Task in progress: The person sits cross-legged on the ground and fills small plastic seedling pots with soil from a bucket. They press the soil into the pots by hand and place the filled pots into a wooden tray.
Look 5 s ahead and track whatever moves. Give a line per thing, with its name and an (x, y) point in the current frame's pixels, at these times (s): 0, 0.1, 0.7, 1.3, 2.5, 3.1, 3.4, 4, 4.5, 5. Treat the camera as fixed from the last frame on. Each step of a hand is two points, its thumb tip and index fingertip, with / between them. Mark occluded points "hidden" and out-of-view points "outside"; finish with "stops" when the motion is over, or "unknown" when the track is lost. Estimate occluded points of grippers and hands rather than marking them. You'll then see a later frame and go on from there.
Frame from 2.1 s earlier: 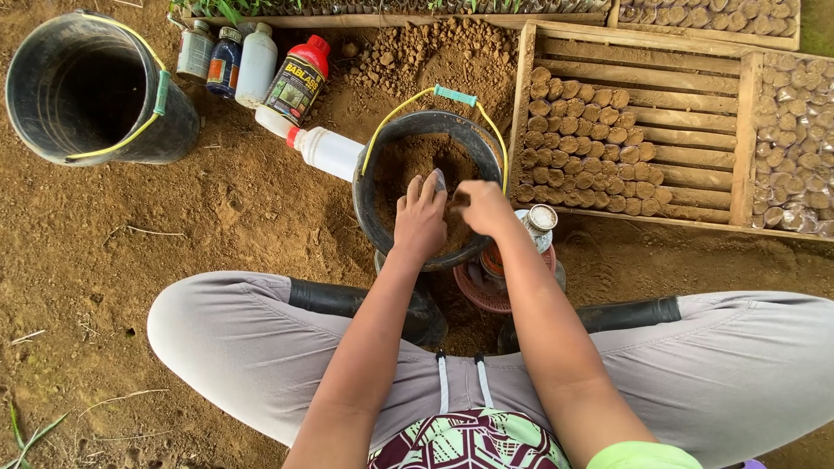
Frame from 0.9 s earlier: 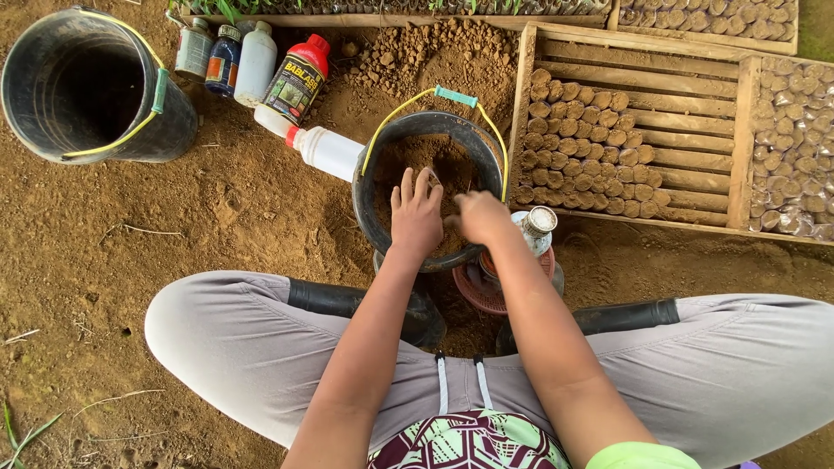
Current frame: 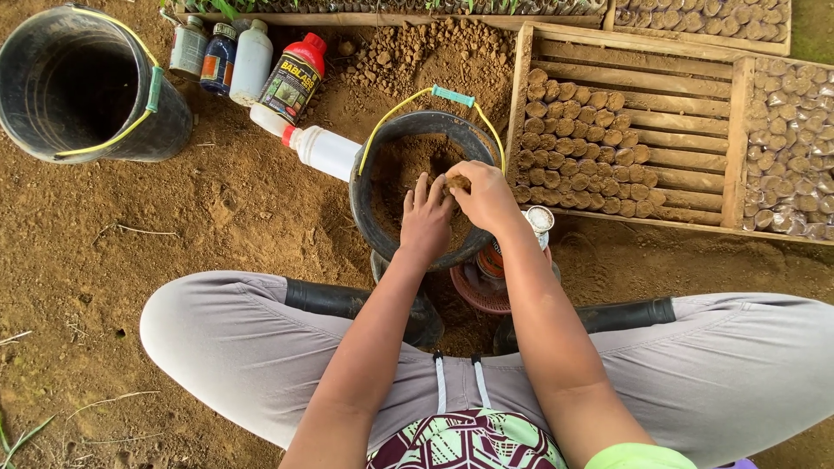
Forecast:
small clear plastic seedling pot: (444, 186) (443, 184) (445, 182) (462, 183) (437, 191) (433, 190) (434, 186) (434, 191) (458, 204) (462, 202)
left hand: (442, 224)/(447, 201) (442, 225)/(447, 202) (443, 217)/(446, 198) (462, 205)/(455, 164) (448, 200)/(437, 179) (448, 196)/(433, 175) (451, 191)/(434, 170) (451, 197)/(436, 173) (471, 217)/(464, 193) (468, 217)/(466, 191)
right hand: (457, 189)/(449, 178) (456, 187)/(446, 175) (476, 179)/(458, 168) (473, 173)/(463, 165) (453, 196)/(449, 189) (473, 180)/(452, 169) (446, 236)/(449, 231) (461, 188)/(459, 185) (519, 134)/(490, 165) (509, 138)/(490, 181)

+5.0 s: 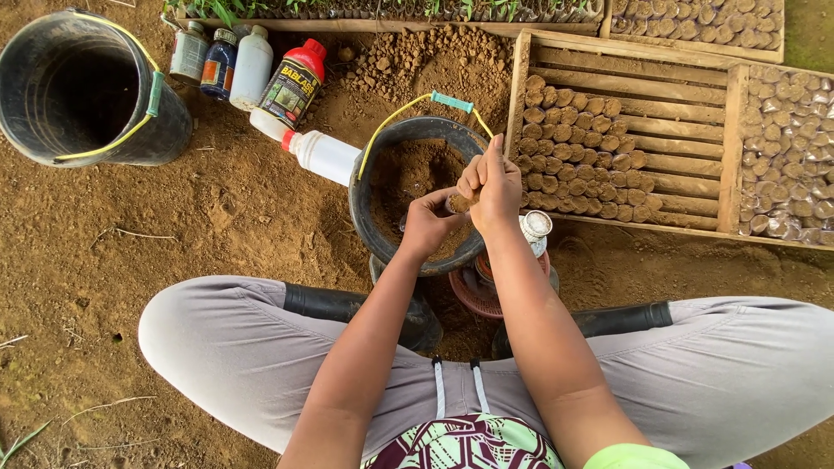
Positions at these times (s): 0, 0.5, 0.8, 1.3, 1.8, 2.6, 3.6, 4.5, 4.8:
small clear plastic seedling pot: (457, 203) (456, 203) (453, 201) (447, 194) (433, 185) (432, 190) (455, 199) (452, 209) (456, 194)
left hand: (463, 218)/(462, 192) (464, 218)/(461, 191) (463, 214)/(457, 189) (460, 204)/(449, 180) (445, 188)/(432, 168) (448, 197)/(434, 170) (464, 215)/(461, 186) (468, 219)/(471, 198) (474, 215)/(461, 182)
right hand: (504, 139)/(485, 182) (496, 142)/(483, 186) (487, 146)/(475, 187) (453, 160)/(442, 165) (461, 188)/(456, 183) (468, 179)/(465, 185) (487, 142)/(477, 184) (450, 158)/(460, 170) (481, 142)/(468, 159)

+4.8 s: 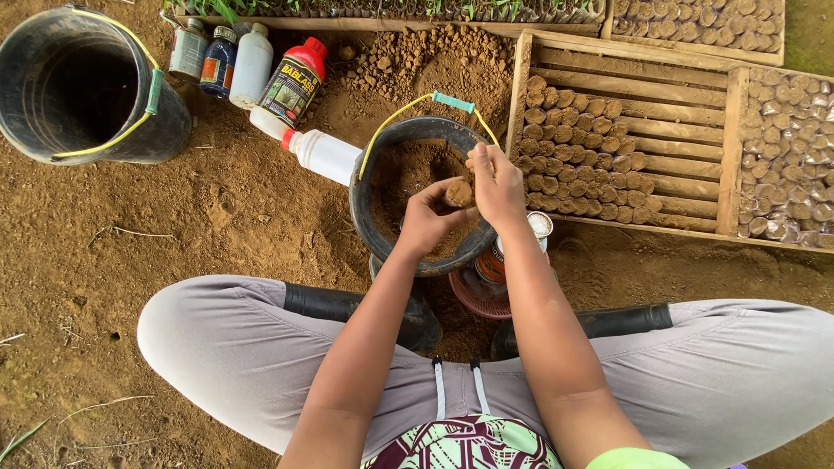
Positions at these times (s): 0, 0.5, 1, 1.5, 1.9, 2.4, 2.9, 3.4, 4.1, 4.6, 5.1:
small clear plastic seedling pot: (457, 194) (458, 192) (525, 203) (613, 183) (664, 206) (660, 226) (658, 223) (673, 215) (662, 211) stops
small clear plastic seedling pot: hidden hidden (424, 223) (424, 223) (424, 223) (424, 223) (424, 223) (424, 223) (424, 223) (422, 207) (450, 184)
left hand: (475, 215)/(462, 182) (435, 165)/(439, 152) (500, 181)/(501, 176) (506, 199)/(467, 177) (495, 196)/(460, 176) (494, 199)/(461, 176) (494, 201)/(460, 176) (498, 198)/(460, 174) (400, 194)/(398, 184) (412, 207)/(410, 197) (442, 178)/(433, 172)
right hand: (483, 142)/(470, 160) (450, 213)/(451, 173) (516, 210)/(514, 194) (596, 188)/(598, 177) (639, 208)/(647, 202) (652, 227)/(655, 227) (659, 215)/(651, 221) (667, 211)/(662, 215) (447, 191)/(448, 186) (432, 212)/(437, 207) (461, 178)/(455, 189)

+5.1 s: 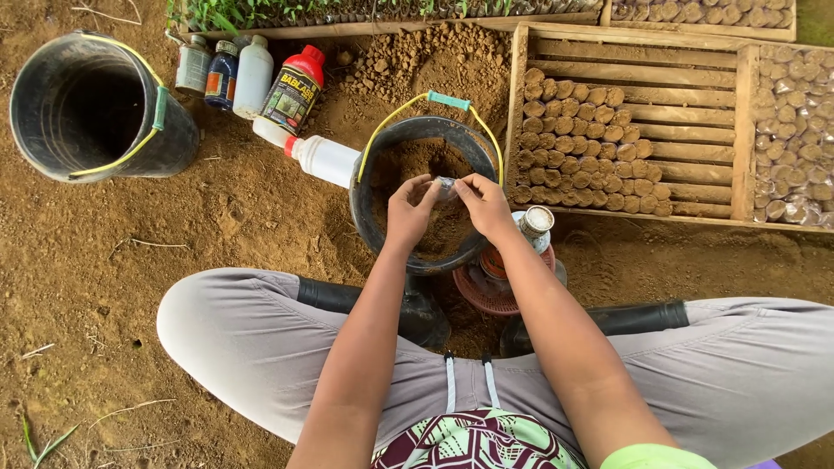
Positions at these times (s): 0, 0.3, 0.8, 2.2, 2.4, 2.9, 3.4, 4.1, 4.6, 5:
small clear plastic seedling pot: (444, 189) (445, 182) (448, 184) (469, 173) (476, 170) (477, 168) (474, 172) (431, 165) (430, 151) (436, 152)
left hand: (437, 183)/(429, 177) (437, 186)/(429, 176) (444, 192)/(440, 163) (454, 182)/(444, 167) (466, 189)/(455, 169) (483, 204)/(471, 178) (489, 213)/(476, 181) (444, 196)/(441, 182) (463, 189)/(445, 166) (468, 187)/(448, 169)
right hand: (458, 181)/(452, 192) (456, 181)/(452, 178) (454, 191)/(452, 166) (474, 162)/(468, 173) (483, 158)/(476, 170) (485, 158)/(477, 172) (478, 163)/(475, 173) (436, 177)/(432, 168) (387, 200)/(383, 193) (395, 221)/(392, 217)

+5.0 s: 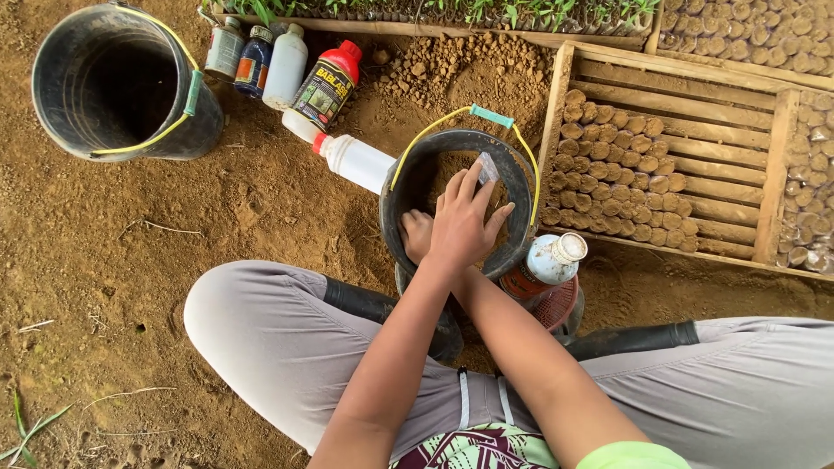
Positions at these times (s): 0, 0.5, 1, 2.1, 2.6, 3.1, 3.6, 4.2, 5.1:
small clear plastic seedling pot: (486, 168) (454, 170) (454, 170) (458, 182) (473, 197) (476, 198) (476, 200) (460, 185) (474, 195)
left hand: (511, 206)/(490, 184) (484, 197)/(459, 179) (478, 194)/(459, 179) (461, 222)/(463, 194) (473, 235)/(476, 212) (475, 237)/(479, 211) (474, 234)/(478, 211) (464, 226)/(469, 197) (468, 232)/(478, 209)
right hand: (423, 228)/(419, 224) (447, 252)/(446, 248) (499, 219)/(489, 207) (474, 246)/(467, 227) (492, 201)/(487, 187) (495, 203)/(480, 192) (502, 219)/(481, 202) (464, 247)/(464, 234) (499, 196)/(484, 186)

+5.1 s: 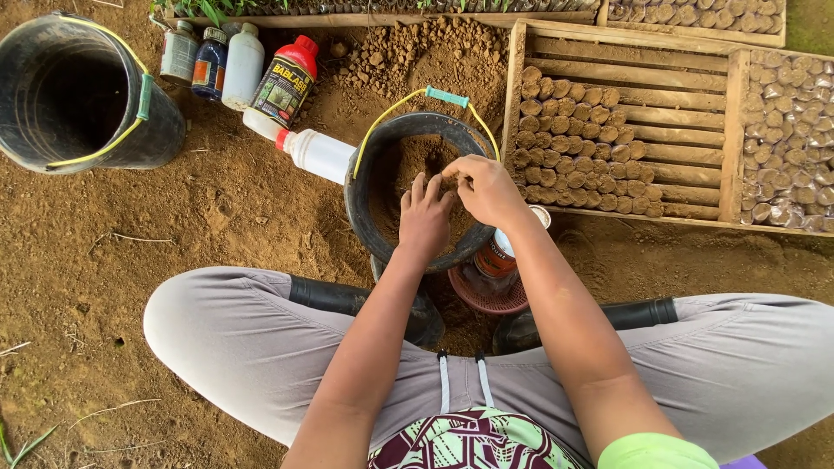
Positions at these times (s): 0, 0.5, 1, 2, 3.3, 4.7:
small clear plastic seedling pot: (443, 184) (435, 178) (429, 174) (446, 183) (442, 180) (437, 187)
left hand: (441, 220)/(449, 197) (432, 216)/(442, 192) (432, 215)/(436, 186) (442, 218)/(449, 198) (449, 197)/(440, 162) (453, 193)/(444, 170)
right hand: (463, 180)/(448, 172) (472, 190)/(456, 179) (444, 241)/(441, 227) (467, 192)/(448, 186) (452, 186)/(447, 166) (443, 190)/(435, 180)

